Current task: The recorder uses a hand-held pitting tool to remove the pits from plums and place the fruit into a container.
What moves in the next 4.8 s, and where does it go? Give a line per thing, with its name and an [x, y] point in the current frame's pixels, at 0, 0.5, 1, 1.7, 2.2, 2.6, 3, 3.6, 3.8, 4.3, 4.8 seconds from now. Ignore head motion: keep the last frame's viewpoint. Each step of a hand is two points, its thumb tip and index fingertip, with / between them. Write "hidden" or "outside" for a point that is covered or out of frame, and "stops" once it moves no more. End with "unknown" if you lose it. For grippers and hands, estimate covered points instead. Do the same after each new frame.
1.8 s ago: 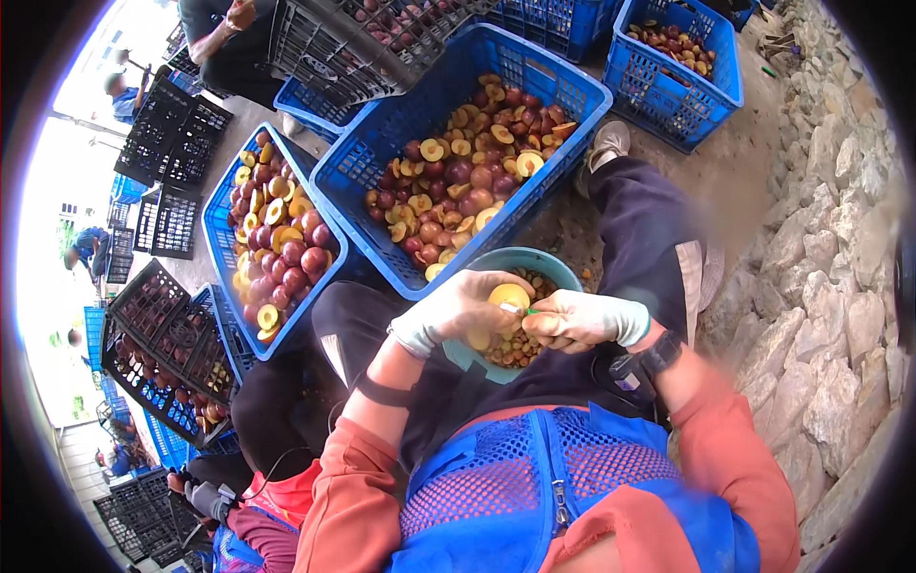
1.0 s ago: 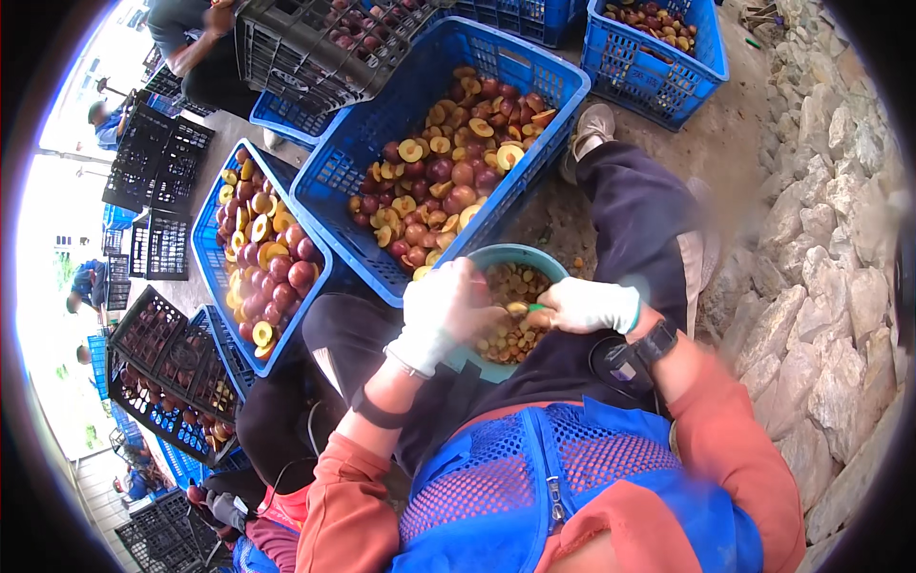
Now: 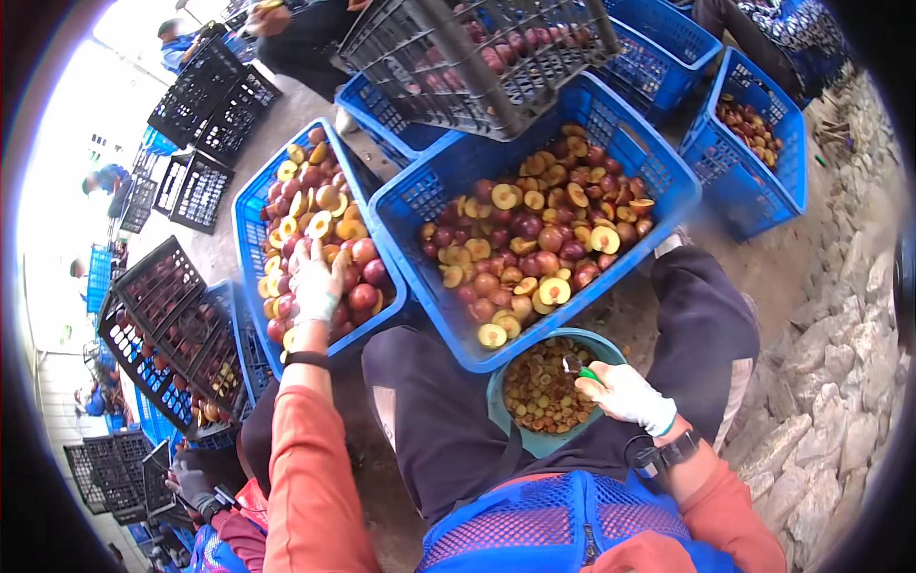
green-handled pitting tool: [584, 371] [595, 371] [612, 366] [596, 363] [615, 399] [574, 404] [591, 391] [610, 341] [597, 352] [592, 362] [597, 380]
handful of plum halves: hidden hidden [508, 203] [581, 346] [603, 381] [596, 367] [588, 353] [577, 332] [567, 346] [572, 346] [550, 341]
left hand: [347, 257]/[317, 237] [492, 213]/[488, 198] [516, 204]/[500, 193] [611, 354]/[585, 316] [620, 402]/[627, 376] [481, 264]/[479, 261] [499, 265]/[489, 261] [597, 337]/[590, 304] [589, 354]/[579, 314] [581, 349]/[576, 327] [554, 362]/[559, 336]
right hand: [579, 382]/[597, 387] [592, 384]/[606, 382] [605, 379]/[619, 378] [589, 377]/[589, 372] [620, 408]/[625, 436] [576, 414]/[593, 412] [588, 403]/[604, 397] [598, 354]/[605, 352] [586, 368]/[591, 362] [585, 373]/[573, 384] [599, 392]/[612, 409]

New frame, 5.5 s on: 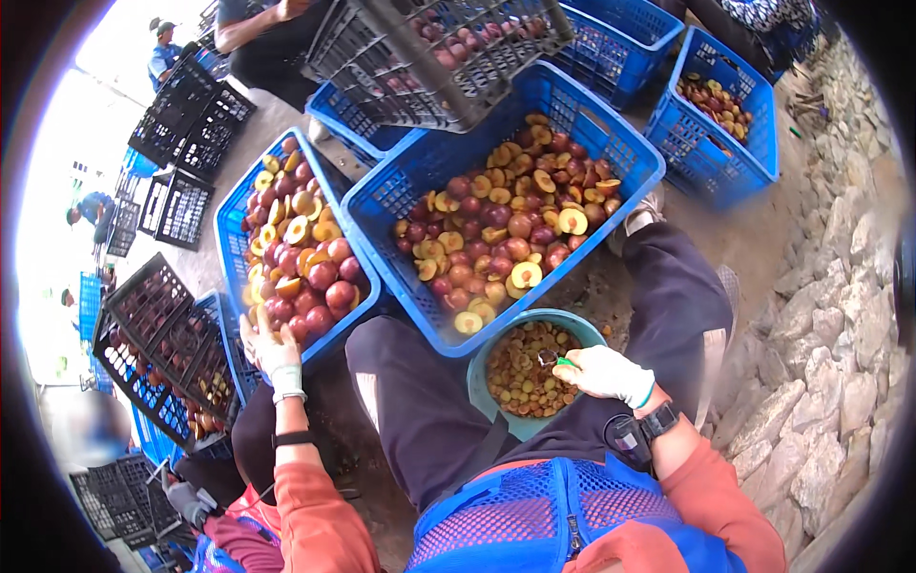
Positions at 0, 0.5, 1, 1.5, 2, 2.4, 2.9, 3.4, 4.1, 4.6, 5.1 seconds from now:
green-handled pitting tool: [561, 361] [564, 358] [579, 307] [578, 342] [563, 371] [565, 359] [590, 295] [580, 328] [570, 360] [564, 354] [572, 356]
handful of plum halves: hidden [502, 271] [559, 282] [569, 318] [477, 283] [510, 282] [566, 281] [564, 310] [286, 262] hidden hidden
left hand: [279, 326]/[259, 303] [500, 284]/[500, 263] [562, 294]/[563, 265] [577, 338]/[579, 291] [496, 284]/[490, 281] [519, 255]/[517, 251] [574, 281]/[575, 257] [574, 329]/[574, 292] [305, 259]/[301, 244] [277, 281]/[261, 269] [489, 264]/[485, 237]
right hand: [556, 369]/[572, 373] [565, 367]/[579, 364] [575, 318]/[582, 323] [573, 352]/[569, 363] [559, 381]/[576, 380] [565, 367]/[581, 368] [585, 304]/[592, 313] [584, 339]/[589, 373] [565, 370]/[585, 371] [559, 363]/[578, 365] [571, 365]/[588, 364]

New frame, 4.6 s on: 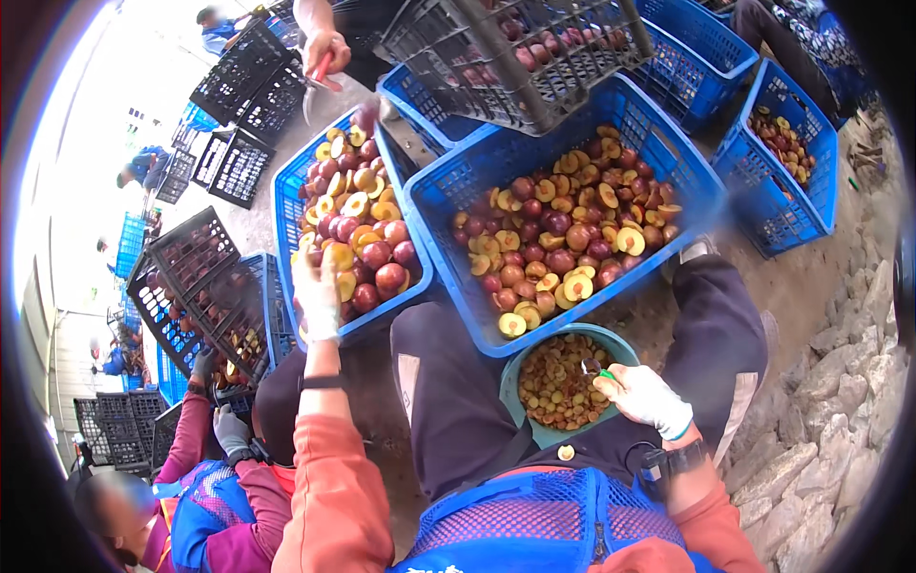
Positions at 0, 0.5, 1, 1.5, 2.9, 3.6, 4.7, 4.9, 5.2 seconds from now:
green-handled pitting tool: [603, 372] [610, 375] [635, 326] [611, 356] [639, 333] [639, 329] [601, 359] [623, 386] [601, 397]
handful of plum halves: hidden [536, 256] [598, 267] [602, 336] [574, 260] [592, 356] [587, 342] [603, 358] [551, 348]
left hand: [330, 254]/[315, 239] [543, 269]/[543, 241] [601, 258]/[610, 252] [607, 356]/[615, 329] [587, 269]/[582, 253] [599, 365]/[595, 308] [593, 355]/[592, 309] [609, 381]/[610, 329] [566, 351]/[572, 327]
right hand: [596, 380]/[613, 385] [607, 384]/[623, 386] [628, 335]/[630, 344] [604, 368]/[598, 372] [629, 338]/[632, 336] [626, 335]/[614, 327] [596, 366]/[585, 364] [615, 393]/[618, 425] [592, 417]/[596, 395]

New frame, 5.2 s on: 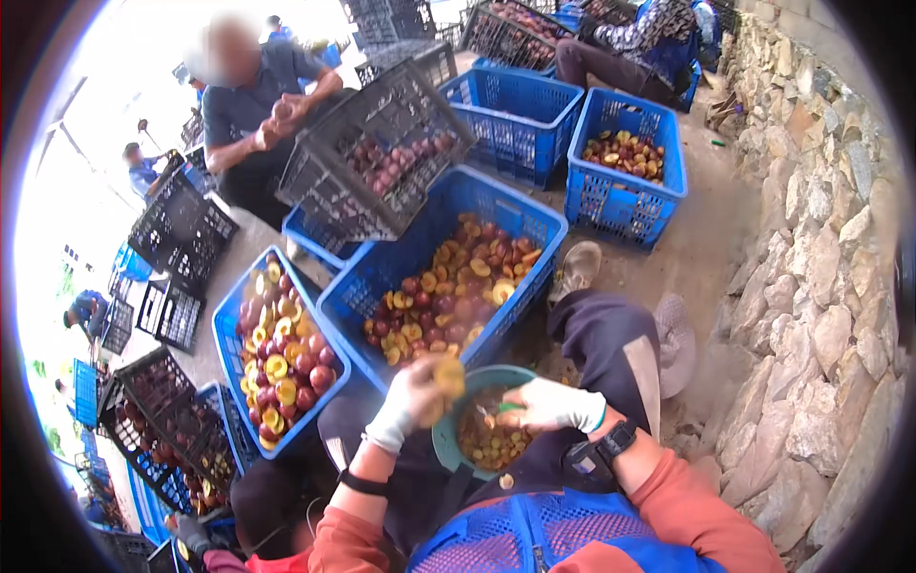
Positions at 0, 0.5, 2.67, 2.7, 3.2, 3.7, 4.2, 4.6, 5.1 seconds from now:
green-handled pitting tool: [504, 408] [489, 369] [520, 381] [522, 380] [515, 351] [498, 371] [507, 400] [514, 410] [530, 331]
handful of plum halves: [445, 382] [468, 348] hidden hidden hidden hidden hidden hidden hidden
handful of plum halves: hidden hidden hidden hidden [481, 331] [479, 353] [490, 391] [459, 314] [476, 301]
left hand: [454, 379]/[457, 364] [466, 350]/[464, 334] [450, 312]/[439, 315] [450, 315]/[439, 320] [495, 330]/[491, 316] [496, 358]/[484, 341] [498, 407]/[508, 395] [467, 310]/[456, 310] [476, 296]/[482, 286]
right hand: [500, 424]/[502, 411] [472, 390]/[488, 370] [516, 386]/[517, 382] [516, 386]/[518, 383] [509, 355]/[512, 354] [494, 382]/[504, 379] [514, 408]/[524, 434] [513, 416]/[528, 412] [525, 335]/[533, 337]

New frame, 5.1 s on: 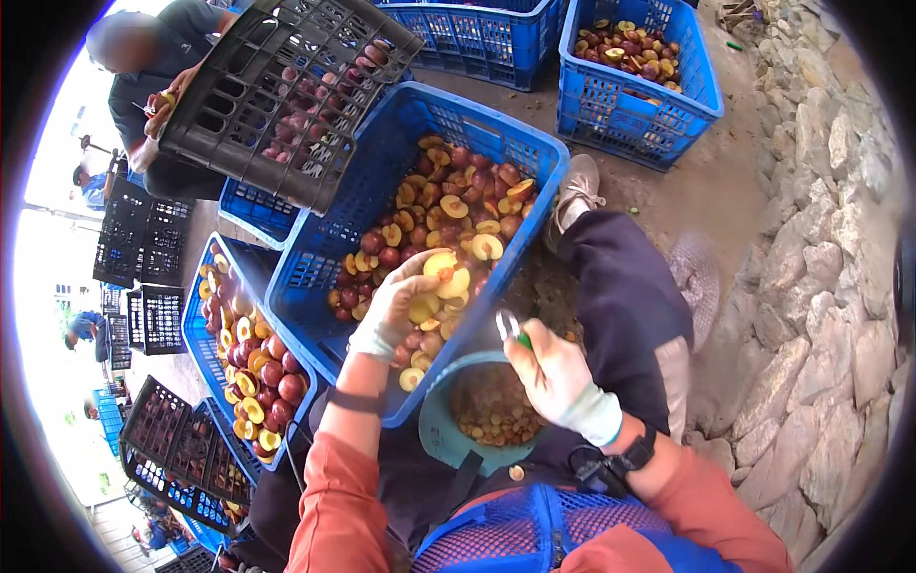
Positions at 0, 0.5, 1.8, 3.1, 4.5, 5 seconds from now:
green-handled pitting tool: [518, 335] [497, 360] [517, 385] [489, 372] [508, 385] [527, 329]
handful of plum halves: [441, 279] [462, 356] [256, 408] hidden hidden hidden
handful of plum halves: hidden hidden hidden [455, 363] [481, 243] [463, 373]
left hand: [438, 277]/[449, 252] [474, 371]/[466, 322] [263, 405]/[244, 395] [473, 377]/[460, 329] [483, 257]/[485, 234] [458, 362]/[476, 329]
right hand: [511, 344]/[523, 342] [496, 375]/[507, 368] [513, 395]/[530, 386] [484, 384]/[498, 374] [504, 399]/[524, 391] [504, 344]/[503, 332]

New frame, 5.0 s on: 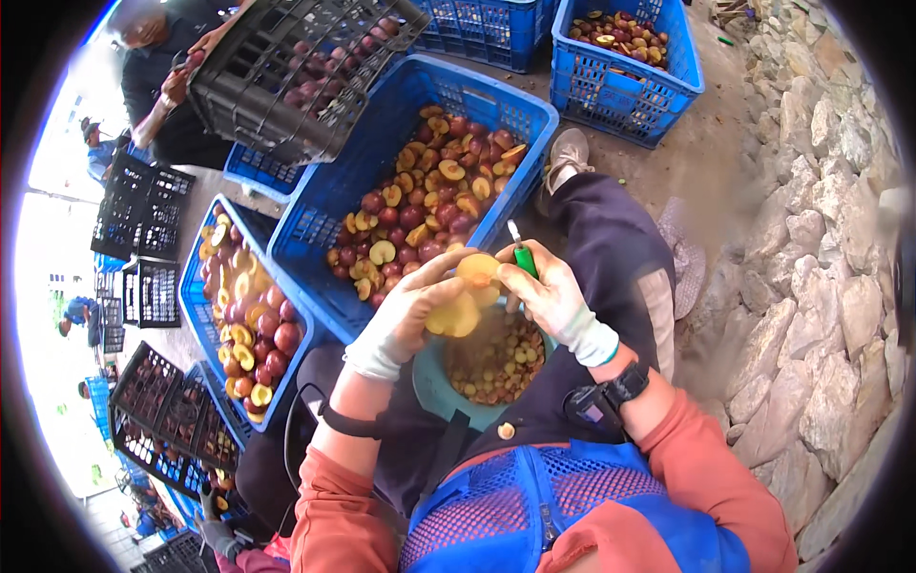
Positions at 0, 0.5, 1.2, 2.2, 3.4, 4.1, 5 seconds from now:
green-handled pitting tool: [522, 256] [475, 319] [467, 333] [491, 300] [511, 287] [525, 305] [456, 334]
handful of plum halves: [462, 295] [441, 340] [450, 342] [461, 339] [239, 375] hidden hidden
handful of plum halves: hidden hidden hidden hidden hidden [381, 247] [426, 327]
left hand: [459, 276]/[475, 253] [438, 327]/[433, 292] [453, 329]/[440, 297] [468, 332]/[472, 301] [250, 370]/[241, 362] [387, 257]/[388, 245] [445, 336]/[431, 294]
right hand: [501, 267]/[500, 261] [466, 329]/[474, 319] [460, 346]/[477, 338] [477, 325]/[479, 300] [498, 307]/[489, 279] [513, 318]/[510, 303] [449, 350]/[461, 342]

